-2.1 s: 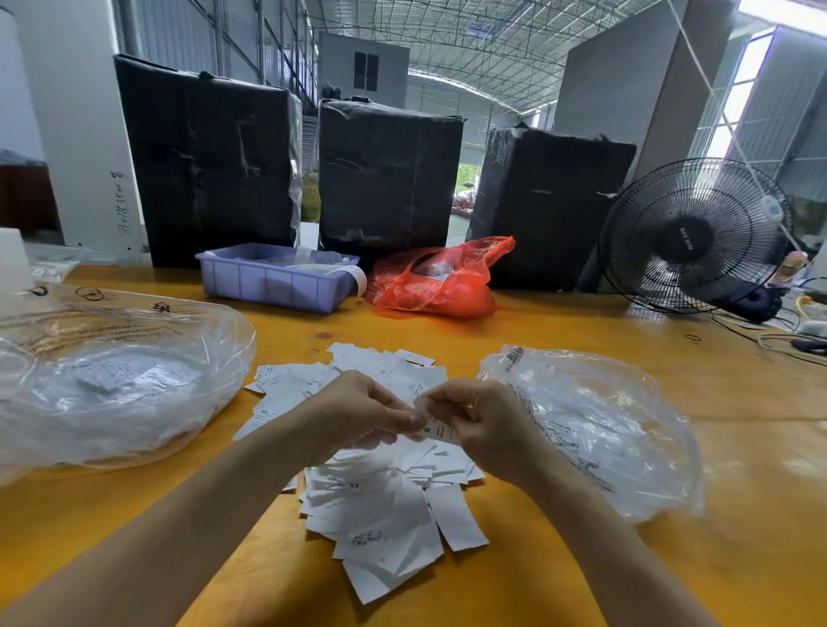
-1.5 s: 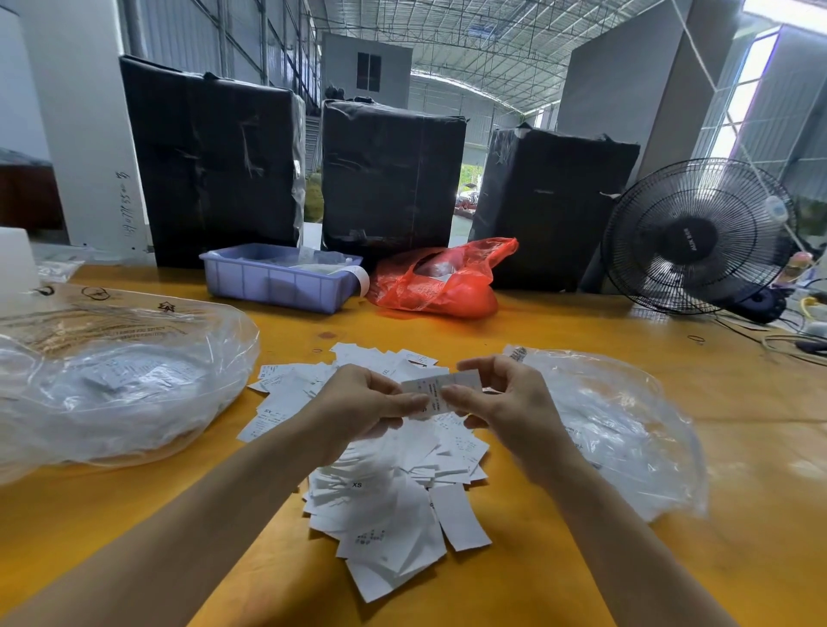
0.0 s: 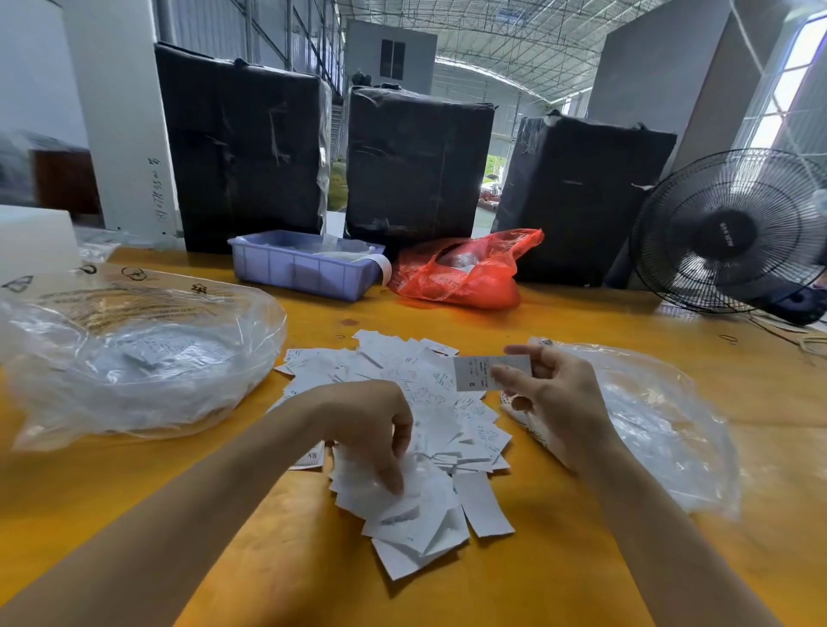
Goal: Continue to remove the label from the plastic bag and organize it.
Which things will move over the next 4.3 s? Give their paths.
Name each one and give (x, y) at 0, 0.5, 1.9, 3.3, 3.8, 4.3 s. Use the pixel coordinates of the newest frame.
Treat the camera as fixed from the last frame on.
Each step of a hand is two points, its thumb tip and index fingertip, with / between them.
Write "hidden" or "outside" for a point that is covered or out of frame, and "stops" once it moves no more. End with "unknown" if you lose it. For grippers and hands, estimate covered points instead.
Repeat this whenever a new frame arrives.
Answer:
white printed label: (491, 372) (490, 380) (494, 352) (486, 365) (494, 359) (494, 357)
small clear plastic sleeve: (403, 503) (452, 367) (434, 395) (424, 398) (432, 400) (432, 398)
left hand: (406, 490)/(397, 458) (449, 367)/(456, 374) (456, 388)/(445, 389) (452, 387)/(446, 388) (457, 387)/(453, 392) (459, 389)/(456, 388)
right hand: (491, 367)/(501, 345) (492, 344)/(436, 379) (479, 351)/(494, 344) (472, 361)/(488, 359) (480, 355)/(494, 351) (479, 351)/(497, 348)

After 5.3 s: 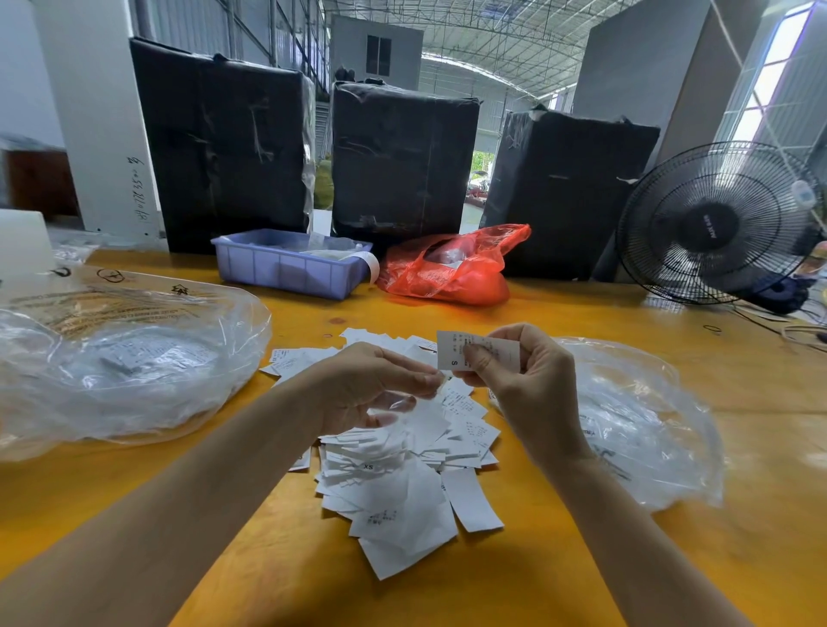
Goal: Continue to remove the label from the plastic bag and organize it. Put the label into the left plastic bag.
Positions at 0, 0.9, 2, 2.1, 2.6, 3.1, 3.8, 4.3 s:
white printed label: (477, 353) (472, 361) (456, 380) (431, 395) (417, 399) (429, 387) (132, 316) hidden
small clear plastic sleeve: (420, 398) (407, 394) (436, 394) (427, 399) (416, 400) (427, 388) (133, 317) hidden
left hand: (447, 392)/(448, 389) (435, 382)/(435, 382) (442, 402)/(435, 393) (445, 386)/(440, 385) (433, 353)/(431, 366) (440, 353)/(439, 371) (120, 313)/(117, 318) (323, 320)/(315, 301)
right hand: (462, 345)/(479, 345) (457, 355)/(472, 354) (452, 365)/(443, 381) (448, 364)/(426, 389) (431, 381)/(434, 348) (459, 367)/(449, 362) (597, 355)/(583, 348) (587, 410)/(587, 416)

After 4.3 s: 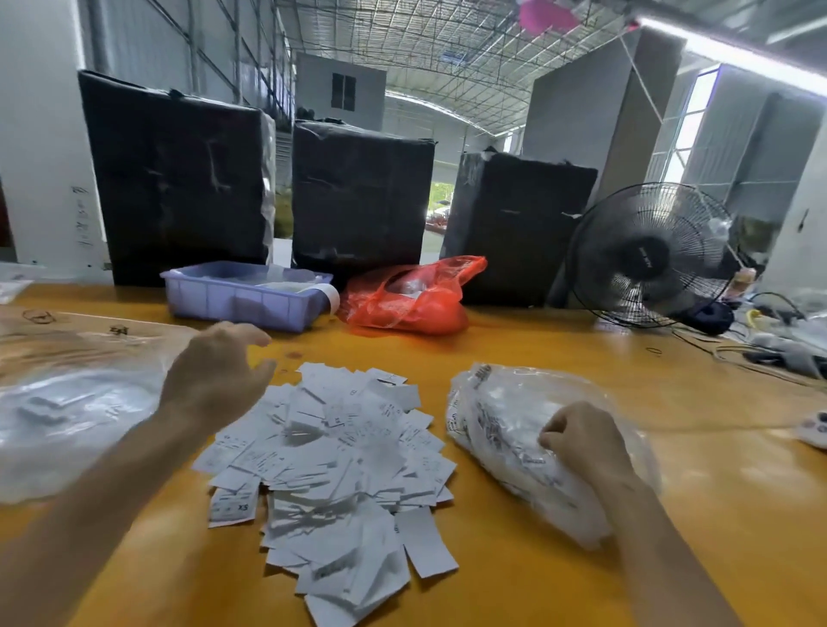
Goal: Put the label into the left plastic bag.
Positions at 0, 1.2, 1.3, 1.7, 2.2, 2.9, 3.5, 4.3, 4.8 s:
white printed label: (425, 542) (425, 542) (425, 542) (425, 542) (425, 542) (425, 542) (426, 434) (423, 398) (418, 413)
small clear plastic sleeve: hidden (445, 368) (414, 390) (395, 417) (389, 429) (387, 417) (372, 409) (377, 424) (379, 432)
left hand: (274, 359)/(266, 339) (397, 372)/(421, 425) (401, 363)/(443, 439) (407, 431)/(394, 409) (386, 463)/(386, 432) (392, 411)/(383, 413) (367, 406)/(361, 407) (388, 426)/(386, 414) (390, 430)/(388, 420)
right hand: (541, 438)/(541, 444) (465, 356)/(438, 356) (434, 369)/(407, 373) (439, 360)/(407, 372) (394, 415)/(400, 425) (383, 431)/(398, 446) (442, 463)/(438, 450) (408, 407)/(414, 378) (401, 421)/(403, 391)

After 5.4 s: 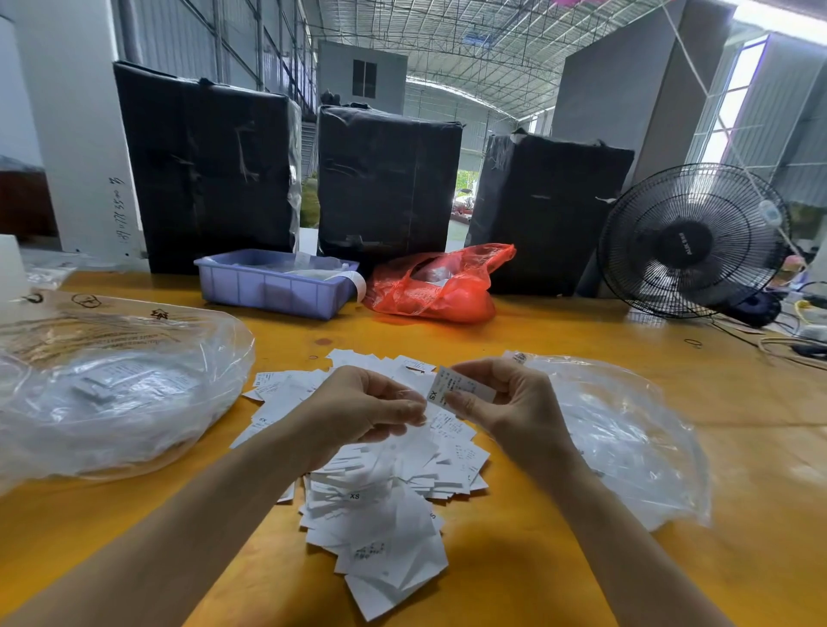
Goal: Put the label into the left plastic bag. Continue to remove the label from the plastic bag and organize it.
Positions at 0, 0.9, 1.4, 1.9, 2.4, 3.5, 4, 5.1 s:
white printed label: (460, 393) (434, 413) (412, 422) (414, 415) (336, 386) hidden hidden hidden
small clear plastic sleeve: (416, 420) (422, 419) (410, 423) (413, 416) (336, 388) hidden hidden hidden
left hand: (426, 412)/(426, 406) (429, 408)/(429, 404) (424, 382)/(425, 395) (421, 370)/(424, 384) (334, 381)/(330, 384) (414, 414)/(419, 407) (443, 473)/(434, 441) (458, 370)/(449, 383)
right hand: (441, 398)/(447, 371) (431, 412)/(449, 365) (421, 401)/(421, 395) (429, 406)/(430, 402) (450, 398)/(443, 387) (435, 438)/(422, 444) (560, 421)/(580, 422) (507, 356)/(501, 350)

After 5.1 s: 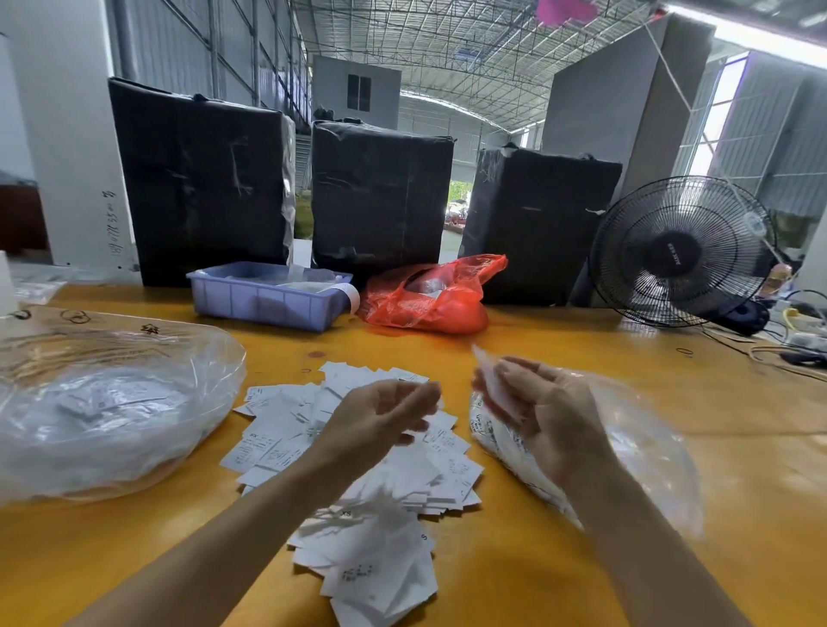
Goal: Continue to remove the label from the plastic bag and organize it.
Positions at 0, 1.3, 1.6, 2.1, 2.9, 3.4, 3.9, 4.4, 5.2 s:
white printed label: hidden hidden hidden hidden (436, 474) (436, 428) (465, 388) (450, 399) (425, 429)
small clear plastic sleeve: (495, 384) (420, 429) (429, 430) (402, 422) (378, 416) (388, 418) (406, 435) (411, 440) (417, 433)
left hand: (448, 384)/(440, 396) (430, 447)/(424, 419) (426, 437)/(418, 438) (417, 408)/(397, 396) (386, 403)/(376, 407) (394, 396)/(391, 407) (422, 420)/(423, 430) (427, 424)/(427, 432) (425, 423)/(421, 428)
right hand: (498, 369)/(492, 363) (415, 417)/(422, 418) (438, 381)/(426, 409) (393, 431)/(398, 435) (421, 487)/(405, 461) (438, 419)/(428, 419) (449, 393)/(460, 376) (433, 404)/(437, 399) (418, 430)/(405, 409)

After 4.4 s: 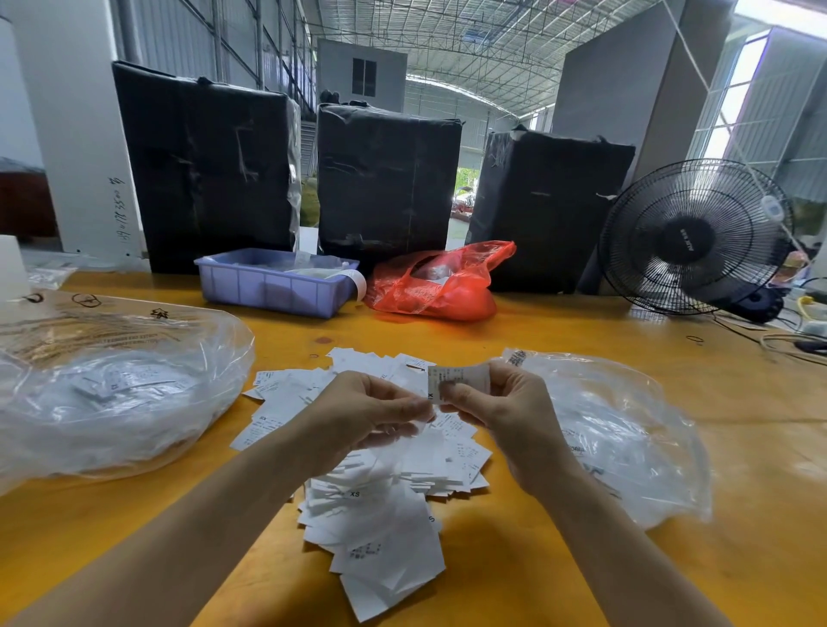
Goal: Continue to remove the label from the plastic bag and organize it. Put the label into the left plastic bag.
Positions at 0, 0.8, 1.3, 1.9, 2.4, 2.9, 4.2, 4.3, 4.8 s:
white printed label: (459, 383) (433, 412) (419, 407) (414, 416) (413, 407) hidden hidden hidden hidden
small clear plastic sleeve: (420, 423) (425, 416) (418, 409) (414, 416) (413, 407) hidden hidden hidden hidden
small clear plastic sleeve: hidden hidden hidden hidden hidden hidden (460, 387) (450, 399) (400, 367)
left hand: (435, 407)/(435, 415) (433, 406)/(429, 411) (417, 369)/(423, 398) (419, 360)/(433, 382) (416, 419)/(409, 417) (87, 338)/(86, 336) (460, 410)/(470, 395) (451, 409)/(455, 390) (425, 390)/(409, 380)
right hand: (441, 388)/(445, 382) (426, 413)/(413, 392) (427, 396)/(426, 374) (427, 400)/(429, 398) (439, 397)/(437, 388) (552, 346)/(545, 338) (449, 370)/(441, 360) (464, 353)/(433, 350) (418, 411)/(400, 394)

